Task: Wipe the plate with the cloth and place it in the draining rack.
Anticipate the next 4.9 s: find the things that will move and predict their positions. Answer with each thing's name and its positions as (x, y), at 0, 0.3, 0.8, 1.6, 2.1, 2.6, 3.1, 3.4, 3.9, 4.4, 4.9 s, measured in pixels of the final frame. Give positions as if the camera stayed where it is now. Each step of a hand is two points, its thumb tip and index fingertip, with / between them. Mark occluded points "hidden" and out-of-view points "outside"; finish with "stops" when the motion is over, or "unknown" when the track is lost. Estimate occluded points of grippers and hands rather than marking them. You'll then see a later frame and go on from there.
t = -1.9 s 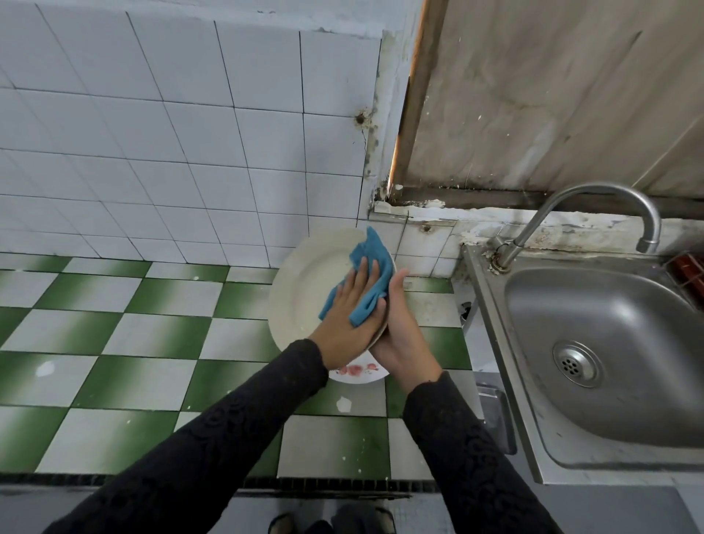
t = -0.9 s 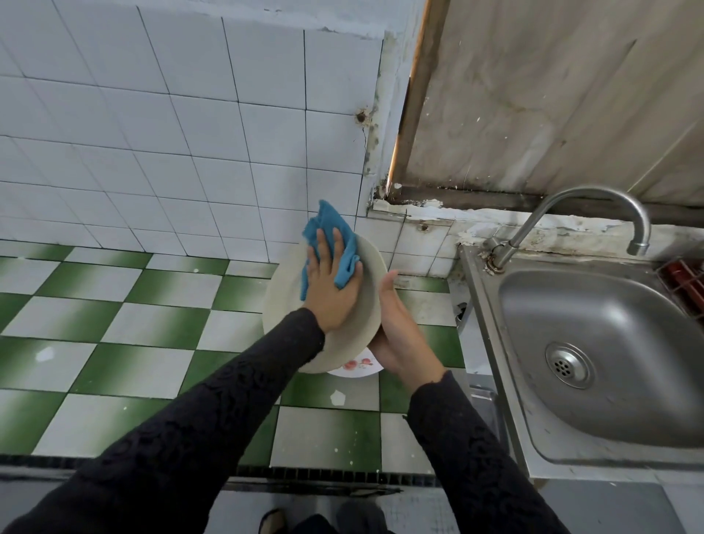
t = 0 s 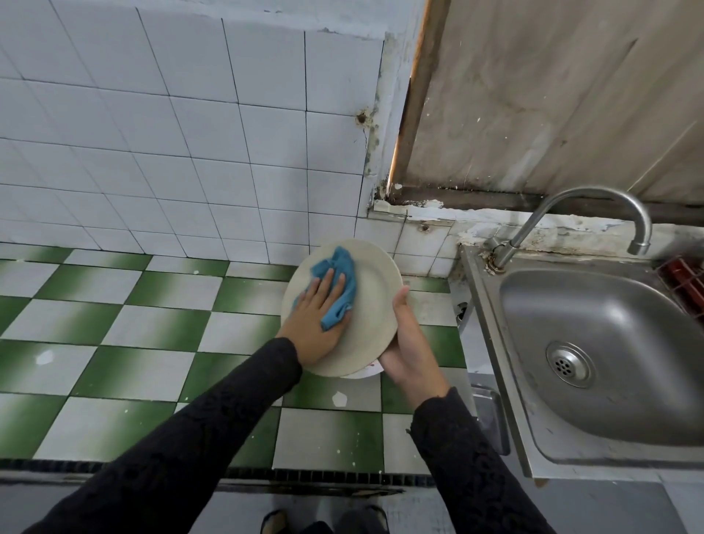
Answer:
blue cloth: (336, 284) (359, 338) (296, 274) (356, 268) (370, 269) (346, 252) (337, 295) (320, 281) (354, 287) (315, 292) (271, 294)
plain cream plate: (344, 308) (367, 292) (350, 280) (343, 285) (344, 305) (358, 306) (371, 276) (364, 280) (346, 285) (349, 284) (341, 322)
left hand: (350, 310)/(340, 274) (371, 356)/(372, 321) (319, 280)/(318, 259) (368, 290)/(361, 248) (376, 296)/(379, 253) (351, 263)/(354, 238) (354, 316)/(333, 275) (333, 289)/(324, 263) (365, 319)/(366, 267) (326, 304)/(316, 272) (290, 297)/(281, 280)
right hand: (405, 287)/(372, 283) (422, 276)/(399, 273) (417, 276)/(403, 289) (373, 276)/(353, 269) (385, 276)/(363, 271) (393, 273)/(370, 269) (422, 273)/(399, 263) (411, 273)/(386, 265) (385, 261)/(358, 265) (389, 267)/(381, 268) (391, 305)/(375, 300)

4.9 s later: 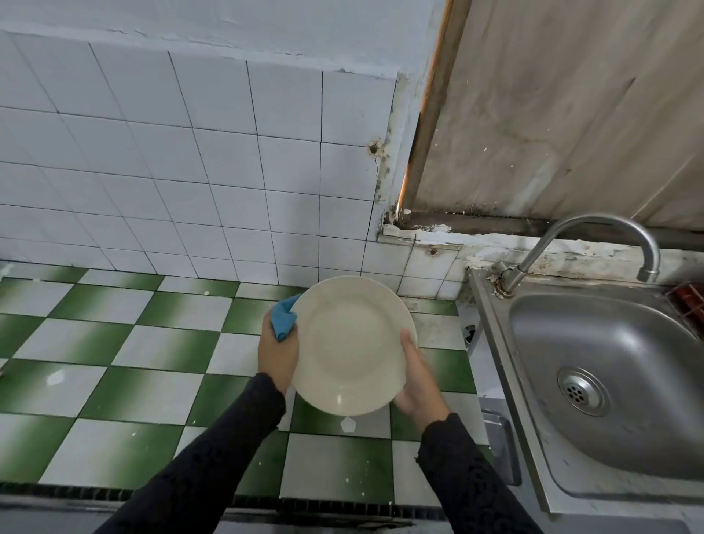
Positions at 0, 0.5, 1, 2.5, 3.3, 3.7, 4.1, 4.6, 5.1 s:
blue cloth: (284, 317) (325, 334) (389, 376) outside outside outside outside outside outside
plain cream plate: (352, 346) (353, 338) (394, 334) outside outside outside outside outside outside
left hand: (302, 320)/(293, 303) (351, 349)/(323, 310) (395, 406)/(404, 365) outside outside outside outside outside outside
right hand: (402, 330)/(386, 324) (401, 328)/(381, 324) (440, 326)/(415, 328) outside outside outside outside outside outside

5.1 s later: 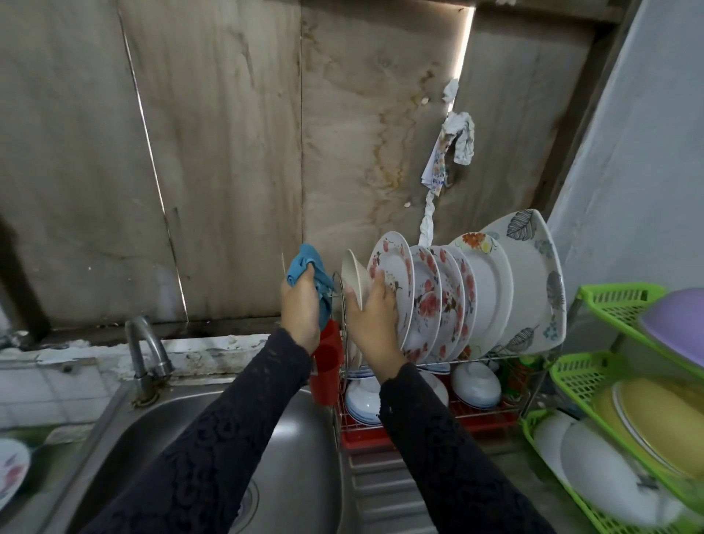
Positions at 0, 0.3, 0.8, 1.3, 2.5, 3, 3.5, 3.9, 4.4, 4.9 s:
blue cloth: (311, 277) (296, 281) (149, 349) outside outside outside outside outside outside outside
plain cream plate: (352, 299) (359, 291) (333, 329) hidden hidden hidden hidden hidden hidden hidden
white plate with red roses: (9, 471) (9, 471) (9, 471) (9, 471) (17, 506) (38, 516) (31, 493) (14, 459) (11, 441) outside
left hand: (310, 265)/(319, 259) (285, 270)/(292, 263) (123, 341)/(134, 327) outside outside outside outside outside outside outside
right hand: (349, 287)/(380, 266) (349, 290)/(367, 267) (232, 355)/(237, 328) outside outside outside outside outside outside outside

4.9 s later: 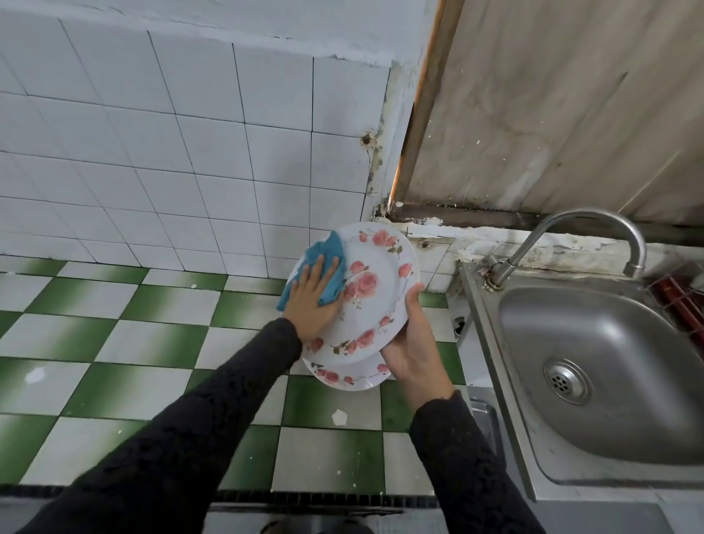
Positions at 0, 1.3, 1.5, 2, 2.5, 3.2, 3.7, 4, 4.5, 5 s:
blue cloth: (319, 270) (372, 269) (364, 253) (332, 243) (347, 261) (356, 328) (288, 289) (258, 294) (340, 282) (340, 257)
white plate with red roses: (354, 292) (337, 280) (332, 286) (329, 297) (327, 296) (364, 277) (348, 289) (344, 294) (342, 298) (334, 301)
left hand: (346, 289)/(330, 254) (387, 302)/(380, 258) (381, 275)/(370, 237) (353, 265)/(341, 228) (374, 283)/(355, 243) (353, 366)/(370, 312) (305, 298)/(302, 270) (277, 288)/(274, 268) (367, 305)/(346, 263) (349, 277)/(341, 237)
right hand: (413, 282)/(378, 275) (405, 248)/(367, 251) (395, 250)/(363, 251) (387, 273)/(365, 282) (384, 283)/(365, 282) (428, 277)/(411, 269) (407, 297)/(399, 304) (405, 301)/(394, 295) (375, 279)/(352, 283) (375, 267)/(346, 273)

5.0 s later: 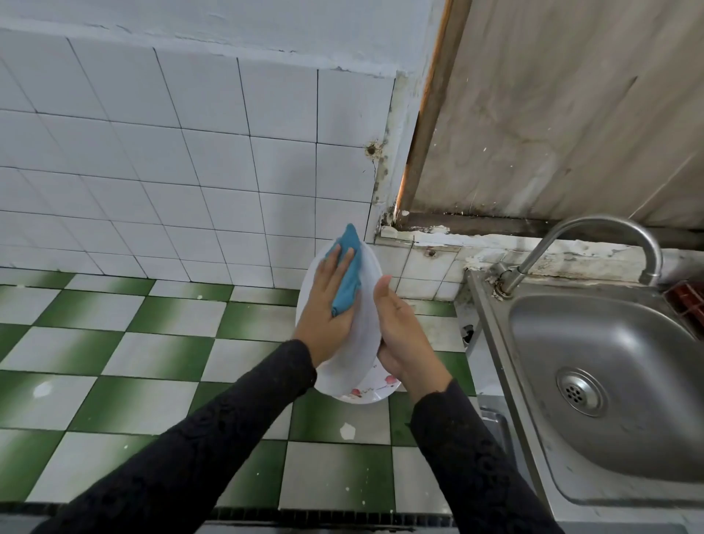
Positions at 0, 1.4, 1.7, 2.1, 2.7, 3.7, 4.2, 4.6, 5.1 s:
blue cloth: (347, 270) (346, 316) (350, 332) (324, 314) (285, 342) (458, 343) outside outside outside
white plate with red roses: (341, 317) (364, 299) (363, 305) (361, 309) (363, 333) (552, 371) outside outside outside
left hand: (356, 289)/(347, 249) (360, 342)/(350, 296) (363, 369)/(360, 310) (345, 331)/(326, 300) (308, 340)/(310, 333) (467, 351)/(478, 352) outside outside outside
right hand: (383, 280)/(352, 286) (412, 270)/(381, 275) (417, 280)/(382, 290) (400, 295)/(397, 300) (415, 340)/(414, 327) (618, 386)/(600, 355) outside unknown

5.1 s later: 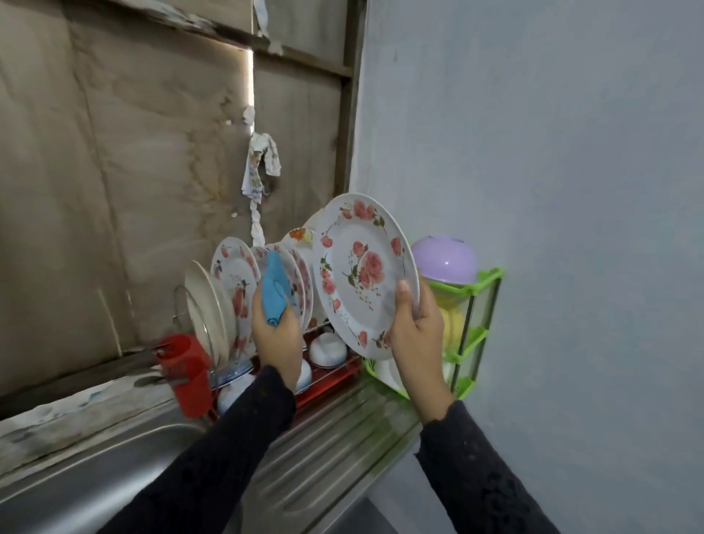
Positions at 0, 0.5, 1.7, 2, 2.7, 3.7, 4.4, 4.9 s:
blue cloth: (275, 287) (283, 242) (298, 291) (275, 345) outside hidden hidden hidden
white plate with red roses: (364, 275) (344, 227) (319, 264) (319, 264) hidden hidden hidden hidden
left hand: (287, 297)/(270, 275) (297, 247)/(280, 230) (300, 292)/(286, 280) (275, 347)/(265, 331) outside unknown
right hand: (403, 280)/(398, 260) (365, 223)/(359, 211) (339, 289)/(329, 277) (312, 343)/(302, 325) outside outside outside outside

